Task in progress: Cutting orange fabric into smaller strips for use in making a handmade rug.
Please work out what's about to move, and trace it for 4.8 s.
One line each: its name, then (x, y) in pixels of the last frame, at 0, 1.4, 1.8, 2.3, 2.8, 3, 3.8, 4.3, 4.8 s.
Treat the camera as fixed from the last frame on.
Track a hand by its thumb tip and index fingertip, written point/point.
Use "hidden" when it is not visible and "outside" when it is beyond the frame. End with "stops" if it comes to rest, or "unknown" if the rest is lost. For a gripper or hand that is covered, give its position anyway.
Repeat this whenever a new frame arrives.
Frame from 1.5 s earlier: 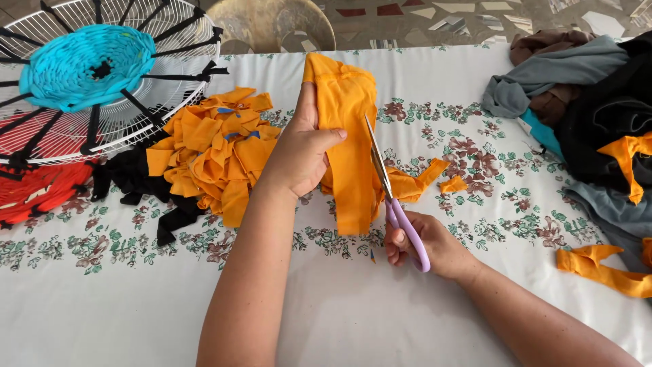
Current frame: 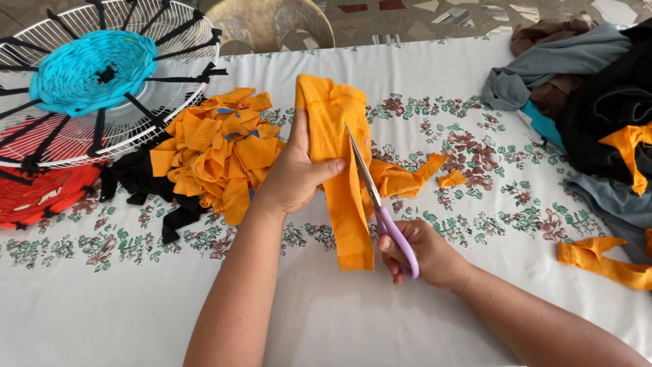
purple-handled scissors: (379, 207) (382, 203) (379, 204) (382, 202) (368, 221) (370, 215) stops
orange fabric piece with black label: (338, 158) (343, 176) (343, 176) (351, 175) (337, 170) (319, 172) (323, 178) (310, 166) (317, 167)
left hand: (340, 167)/(307, 98) (364, 169)/(339, 135) (362, 174)/(337, 138) (314, 145)/(334, 142) (298, 141)/(300, 125) (293, 145)/(286, 132) (286, 148)/(308, 142) (265, 144)/(291, 131) (281, 150)/(311, 139)
right hand: (377, 240)/(392, 262) (381, 229)/(383, 251) (375, 234)/(390, 259) (380, 234)/(394, 259) (371, 258)/(392, 270) (374, 249)/(390, 268) (378, 245)/(390, 263) (377, 246)/(386, 264) (379, 243)/(386, 255)

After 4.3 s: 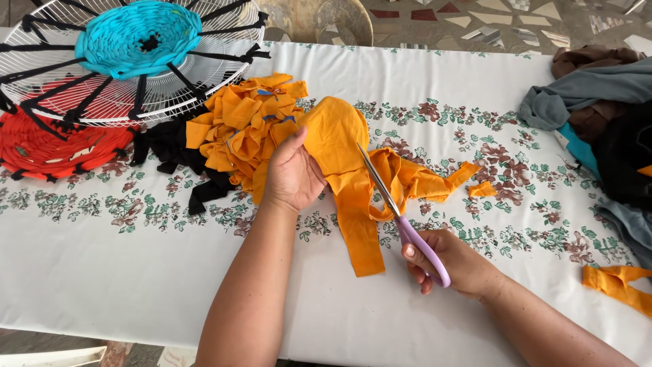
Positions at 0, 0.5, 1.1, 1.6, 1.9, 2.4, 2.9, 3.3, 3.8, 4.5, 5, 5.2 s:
purple-handled scissors: (398, 216) (400, 213) (407, 208) (406, 206) (405, 206) (404, 209) (406, 205) (400, 211) (404, 209) (408, 204) (402, 209) (400, 214)
orange fabric piece with black label: (344, 158) (352, 160) (364, 162) (366, 161) (362, 162) (358, 158) (360, 161) (347, 150) (354, 149) (367, 159) (360, 163) (363, 176)
left hand: (303, 131)/(330, 121) (319, 139)/(348, 131) (366, 192)/(371, 156) (370, 192)/(374, 155) (373, 192)/(374, 155) (373, 168)/(363, 147) (336, 121)/(349, 127) (348, 141)/(330, 114) (370, 169)/(349, 138) (387, 181)/(374, 141) (311, 124)/(338, 119) (341, 137)/(350, 141)
right hand: (402, 247)/(408, 265) (405, 244)/(409, 257) (408, 233)/(411, 260) (406, 232)/(408, 255) (403, 237)/(417, 261) (404, 238)/(411, 261) (405, 235)/(417, 261) (400, 242)/(416, 266) (405, 237)/(408, 258) (406, 235)/(415, 260) (400, 243)/(413, 264) (398, 248)/(415, 267)

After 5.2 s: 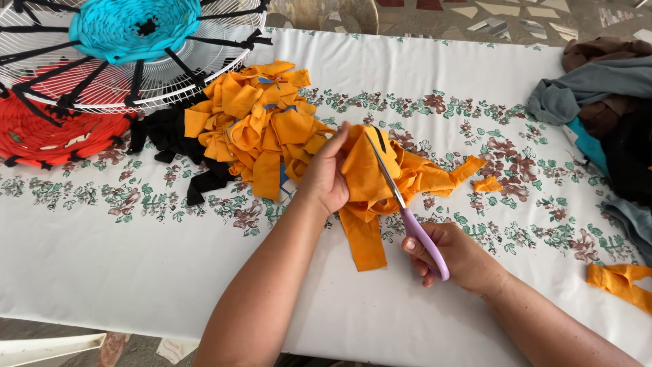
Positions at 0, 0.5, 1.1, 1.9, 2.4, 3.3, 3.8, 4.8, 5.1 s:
purple-handled scissors: (403, 208) (405, 205) (415, 197) (427, 188) (417, 197) (403, 205) (399, 211) (397, 216) (402, 211)
orange fabric piece with black label: (367, 168) (356, 149) (374, 146) (392, 160) (362, 137) (354, 153) (359, 156) (357, 159) (358, 153)
left hand: (345, 128)/(355, 133) (324, 118)/(329, 110) (396, 169)/(370, 135) (378, 149)/(390, 143) (320, 110)/(320, 92) (337, 126)/(338, 113) (352, 120)/(367, 133) (335, 126)/(334, 129) (324, 139)/(332, 142)
right hand: (402, 242)/(418, 262) (404, 240)/(419, 259) (418, 222)/(412, 249) (427, 215)/(427, 244) (415, 229)/(422, 254) (405, 236)/(417, 259) (402, 245)/(418, 265) (397, 252)/(417, 270) (401, 245)/(418, 265)

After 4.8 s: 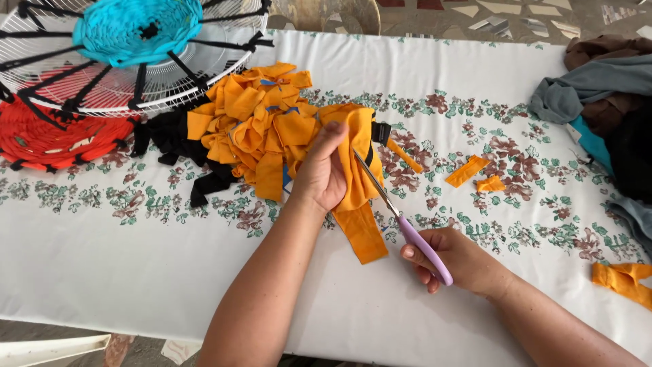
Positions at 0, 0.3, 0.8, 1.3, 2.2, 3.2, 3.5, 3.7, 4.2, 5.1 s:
purple-handled scissors: (398, 216) (404, 211) (396, 222) (398, 217) (414, 204) (428, 195) (411, 206) (408, 208) (401, 213) (409, 204)
orange fabric piece with black label: (359, 160) (359, 153) (352, 152) (351, 153) (377, 146) (395, 160) (374, 170) (360, 165) (353, 168) (374, 169)
left hand: (336, 127)/(336, 129) (325, 140)/(333, 143) (339, 142)/(344, 137) (346, 124)/(355, 117) (393, 154)/(378, 136) (378, 145)/(392, 134) (332, 113)/(356, 118) (322, 112)/(328, 117) (305, 99)/(322, 124) (342, 138)/(354, 148)
right hand: (399, 252)/(420, 271) (403, 245)/(421, 265) (400, 259)/(417, 273) (402, 252)/(413, 270) (416, 234)/(411, 251) (424, 225)/(428, 253) (412, 240)/(424, 261) (409, 242)/(423, 263) (403, 247)/(420, 268) (410, 238)/(421, 261)

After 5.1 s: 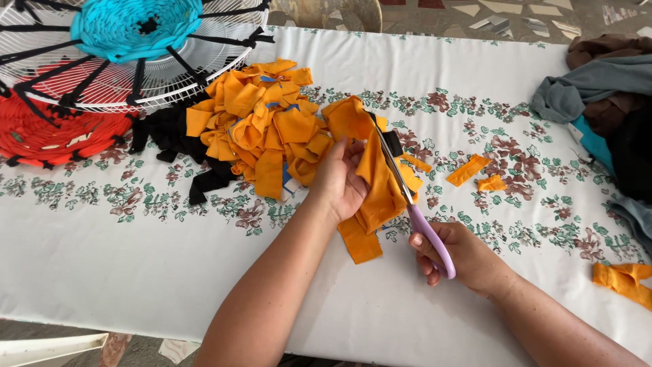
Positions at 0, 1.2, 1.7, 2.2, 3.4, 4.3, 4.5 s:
purple-handled scissors: (411, 204) (447, 191) (452, 182) (424, 199) (491, 176) (550, 154) (543, 155)
orange fabric piece with black label: (375, 168) (394, 151) (399, 134) (377, 154) (397, 167) (444, 184) (436, 179)
left hand: (344, 137)/(356, 147) (359, 140)/(359, 117) (367, 48)/(384, 38) (331, 84)/(360, 111) (391, 111)/(423, 115) (451, 183)/(448, 178) (440, 165)/(444, 134)
right hand: (411, 238)/(422, 260) (445, 223)/(446, 248) (449, 215)/(444, 231) (424, 232)/(436, 257) (446, 214)/(448, 217) (483, 179)/(489, 192) (475, 180)/(488, 184)

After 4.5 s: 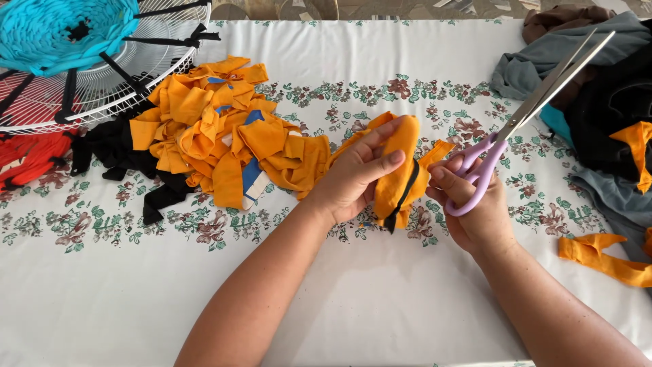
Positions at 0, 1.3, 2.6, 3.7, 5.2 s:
purple-handled scissors: (499, 139) (521, 129) (392, 182) (401, 179) (390, 185)
orange fabric piece with black label: (397, 171) (413, 177) (344, 140) (363, 140) (346, 154)
left hand: (399, 158)/(403, 124) (414, 195)/(418, 184) (339, 120)/(324, 83) (373, 139)/(349, 81) (305, 102)/(297, 118)
right hand: (436, 169)/(449, 171) (447, 177)/(464, 159) (404, 206)/(404, 230) (405, 202)/(410, 232) (394, 216)/(404, 238)

